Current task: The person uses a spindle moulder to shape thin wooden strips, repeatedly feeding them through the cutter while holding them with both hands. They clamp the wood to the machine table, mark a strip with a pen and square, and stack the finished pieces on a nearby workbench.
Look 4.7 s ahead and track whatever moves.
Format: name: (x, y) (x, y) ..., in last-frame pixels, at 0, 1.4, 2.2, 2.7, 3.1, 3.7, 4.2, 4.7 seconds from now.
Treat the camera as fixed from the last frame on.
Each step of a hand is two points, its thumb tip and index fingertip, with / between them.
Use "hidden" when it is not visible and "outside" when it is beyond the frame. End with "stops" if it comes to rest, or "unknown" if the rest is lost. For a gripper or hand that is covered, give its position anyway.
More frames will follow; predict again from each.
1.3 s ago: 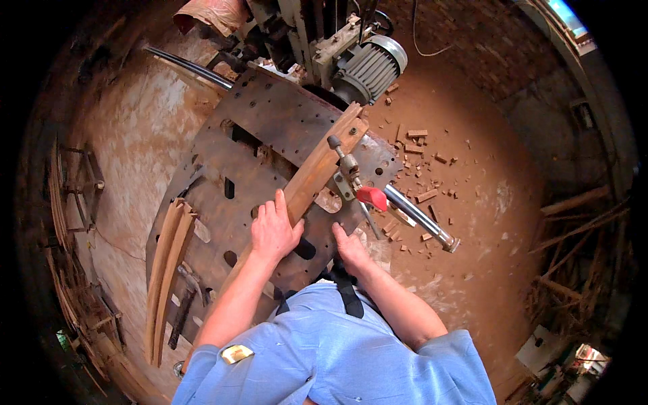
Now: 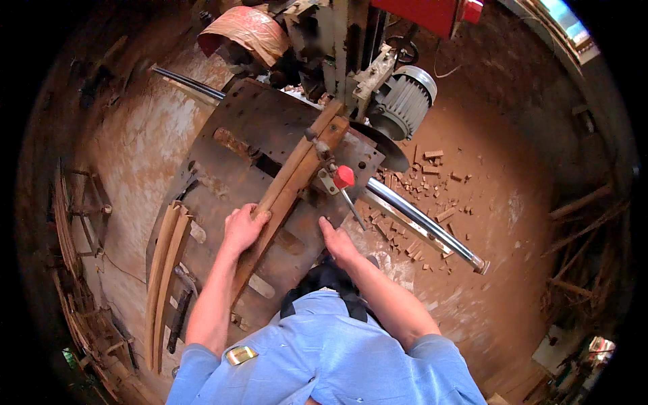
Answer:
curved wooden strip: (275, 190) (238, 301) (264, 338) (273, 351) (274, 350) (282, 355) (283, 353) (275, 360)
slotted metal sliding table with wooden fence: (253, 197) (268, 266) (297, 316) stops
left hand: (266, 215)/(255, 209) (233, 359)/(218, 355) (244, 381)/(235, 375) (248, 388)/(239, 380) (243, 386)/(240, 379) (236, 389)/(232, 380) (239, 387)/(237, 377) (254, 383)/(248, 373)
right hand: (321, 220)/(317, 229) (362, 244)/(357, 244) (387, 293)/(381, 289) (346, 292)/(343, 292) (353, 293)/(349, 299) (366, 325)/(350, 308) (370, 298)/(349, 298) (367, 281)/(357, 293)

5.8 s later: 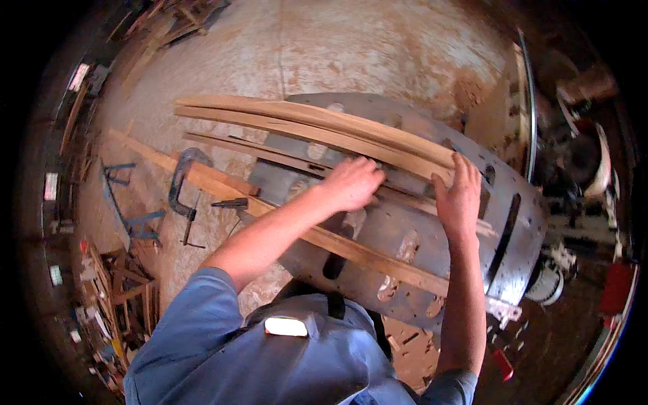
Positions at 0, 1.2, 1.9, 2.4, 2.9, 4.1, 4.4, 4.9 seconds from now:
curved wooden strip: (322, 170) (358, 157) stops
curved wooden strip: (324, 116) (329, 111) (438, 63) (433, 79) (485, 171) (390, 229) (388, 229) (427, 231)
curved wooden strip: (319, 135) (312, 132) (336, 137) (352, 108) stops
left hand: (370, 202)/(374, 180) (311, 129)/(305, 119) (310, 143)/(322, 116) (419, 125)/(422, 87) (381, 209)/(397, 182) (408, 244)/(407, 227) (406, 238)/(405, 227) (387, 224)/(398, 202)
right hand: (440, 179)/(458, 157) (433, 160)/(439, 142) (481, 161)/(504, 152) (404, 224)/(431, 214) (405, 271)/(423, 269) (464, 260)/(473, 246) (461, 260)/(469, 248) (470, 246)/(484, 240)

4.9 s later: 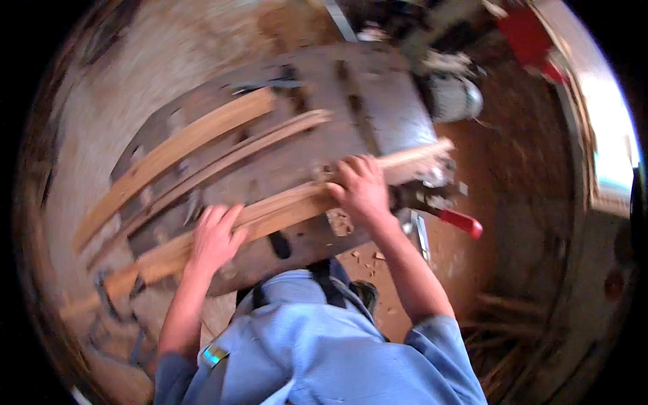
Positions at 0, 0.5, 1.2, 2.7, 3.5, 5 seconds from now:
curved wooden strip: (208, 173) (208, 173) (208, 173) (208, 173) (208, 173) (211, 198)
curved wooden strip: (289, 198) (292, 184) (286, 164) (259, 127) (188, 143) (215, 213)
slotted metal sliding table with wooden fence: (278, 167) (270, 149) (262, 133) (255, 134) (247, 166) (259, 196)
left hand: (244, 233)/(237, 209) (231, 239)/(225, 205) (229, 232)/(223, 200) (206, 189)/(201, 185) (132, 280)/(125, 278) (153, 267)/(140, 238)
right hand: (331, 184)/(342, 166) (327, 161)/(340, 165) (325, 153)/(337, 157) (297, 191)/(308, 182) (305, 216)/(318, 203) (281, 188)/(270, 162)

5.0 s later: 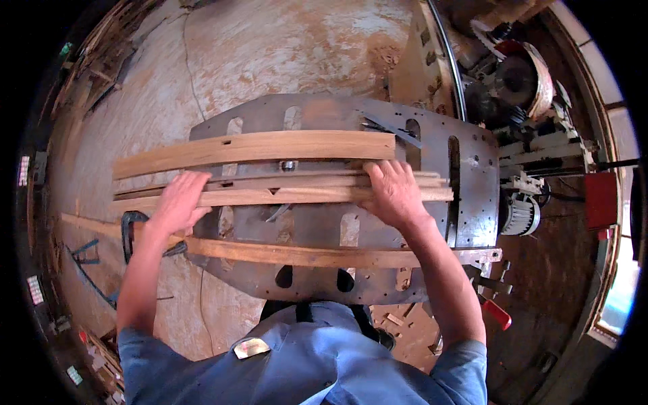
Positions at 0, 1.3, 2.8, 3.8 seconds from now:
curved wooden strip: (283, 180) (300, 108) (277, 94) (277, 94)
curved wooden strip: (283, 195) (305, 122) (280, 103) (280, 103)
curved wooden strip: (253, 147) (262, 157) (195, 159) (287, 168)
curved wooden strip: hidden (268, 143) (258, 130) (258, 130)
left hand: (203, 210)/(207, 174) (236, 132)/(242, 102) (191, 174)/(193, 155) (222, 189)/(243, 172)
right hand: (369, 197)/(372, 168) (377, 147)/(377, 134) (372, 201)/(371, 171) (337, 202)/(338, 177)

